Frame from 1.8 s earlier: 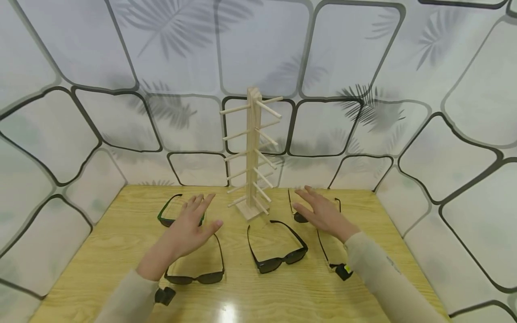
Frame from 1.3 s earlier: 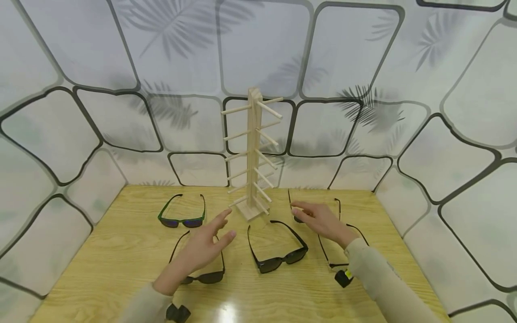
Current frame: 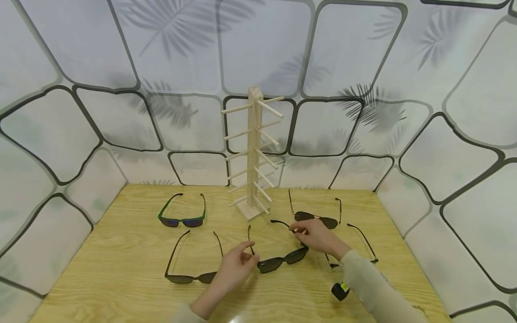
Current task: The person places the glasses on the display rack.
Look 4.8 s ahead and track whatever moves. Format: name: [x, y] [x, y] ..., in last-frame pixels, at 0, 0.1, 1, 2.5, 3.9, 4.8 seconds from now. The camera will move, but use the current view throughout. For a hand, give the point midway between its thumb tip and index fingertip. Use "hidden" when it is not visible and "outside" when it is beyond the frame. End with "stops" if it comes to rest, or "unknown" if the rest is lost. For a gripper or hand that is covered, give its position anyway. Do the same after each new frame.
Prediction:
thick-framed black sunglasses: [283, 258] [284, 258] [283, 257] [274, 227] [266, 212] [266, 209]
left hand: [258, 250] [259, 251] [258, 248] [249, 219] [242, 208] [243, 205]
right hand: [291, 231] [291, 232] [292, 229] [285, 201] [276, 191] [275, 188]

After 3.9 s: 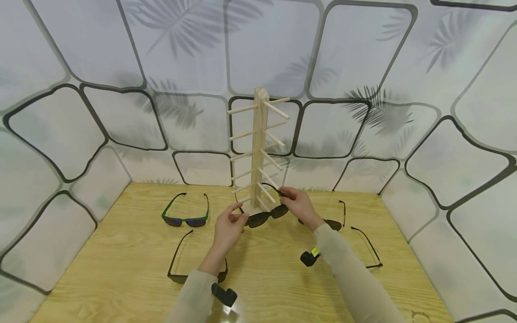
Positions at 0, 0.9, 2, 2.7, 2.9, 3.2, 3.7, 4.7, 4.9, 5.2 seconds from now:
thin-framed rectangular dark sunglasses: [184, 278] [184, 278] [184, 278] [184, 278] [184, 278] [184, 278] [184, 278] [184, 278] [184, 278] [206, 274]
left hand: [246, 208] [246, 206] [245, 207] [231, 213] [222, 218] [207, 227] [178, 239] [173, 253] stops
right hand: [279, 192] [278, 189] [279, 191] [291, 194] [291, 196] [283, 207] [262, 229] [225, 258] [224, 260] [222, 264]

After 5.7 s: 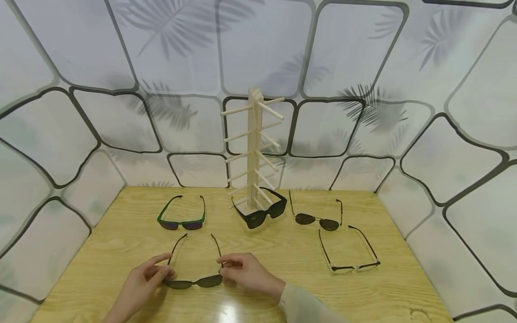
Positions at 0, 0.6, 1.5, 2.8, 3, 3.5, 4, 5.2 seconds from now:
thin-framed rectangular dark sunglasses: [194, 283] [198, 279] [209, 266] [248, 239] [251, 238] [259, 235] [268, 231] [268, 213]
left hand: [172, 261] [175, 262] [183, 251] [217, 232] [221, 230] [229, 226] [238, 223] [245, 213]
right hand: [218, 265] [223, 257] [234, 241] [267, 214] [270, 213] [279, 210] [287, 206] [288, 195]

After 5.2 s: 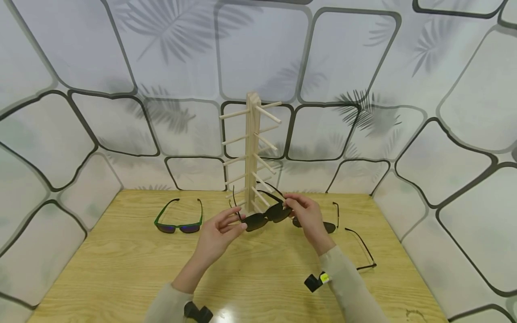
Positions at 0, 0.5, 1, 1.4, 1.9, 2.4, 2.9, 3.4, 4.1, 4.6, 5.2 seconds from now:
thin-framed rectangular dark sunglasses: [266, 214] [267, 210] [268, 206] [268, 202] stops
left hand: [243, 216] [242, 210] [245, 206] [245, 204] [245, 203] [243, 203] [243, 204] [242, 204] [228, 212] [200, 214] [159, 219]
right hand: [285, 197] [282, 188] [282, 185] [283, 183] [282, 183] [280, 184] [280, 184] [282, 184] [283, 199] [262, 212] [231, 227]

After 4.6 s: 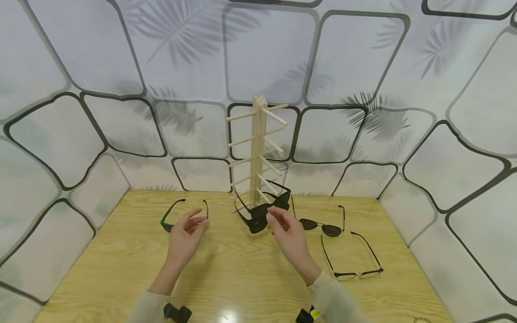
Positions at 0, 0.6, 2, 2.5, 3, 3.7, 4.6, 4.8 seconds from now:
green-framed sunglasses: [170, 226] [170, 226] [170, 226] [188, 226] [187, 225] [187, 226] [194, 234] [199, 235]
left hand: [206, 214] [166, 218] [163, 217] [165, 218] [167, 219] [165, 223] [167, 227] [171, 227]
right hand: [267, 213] [236, 228] [207, 223] [205, 223] [202, 223] [202, 220] [215, 219] [220, 217]

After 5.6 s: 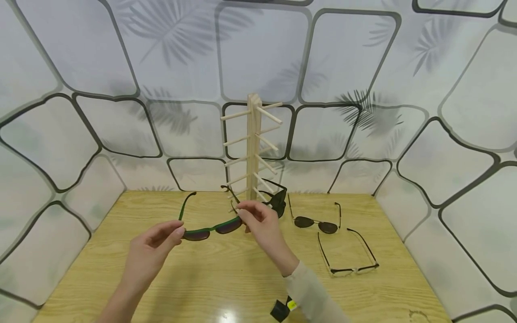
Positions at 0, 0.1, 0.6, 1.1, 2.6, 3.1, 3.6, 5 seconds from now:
green-framed sunglasses: [212, 229] [216, 228] [235, 220] [251, 215] [271, 195] [271, 190] stops
left hand: [184, 226] [188, 226] [207, 219] [222, 212] [243, 197] [245, 194] stops
right hand: [238, 209] [241, 208] [261, 201] [278, 195] [289, 176] [287, 171] stops

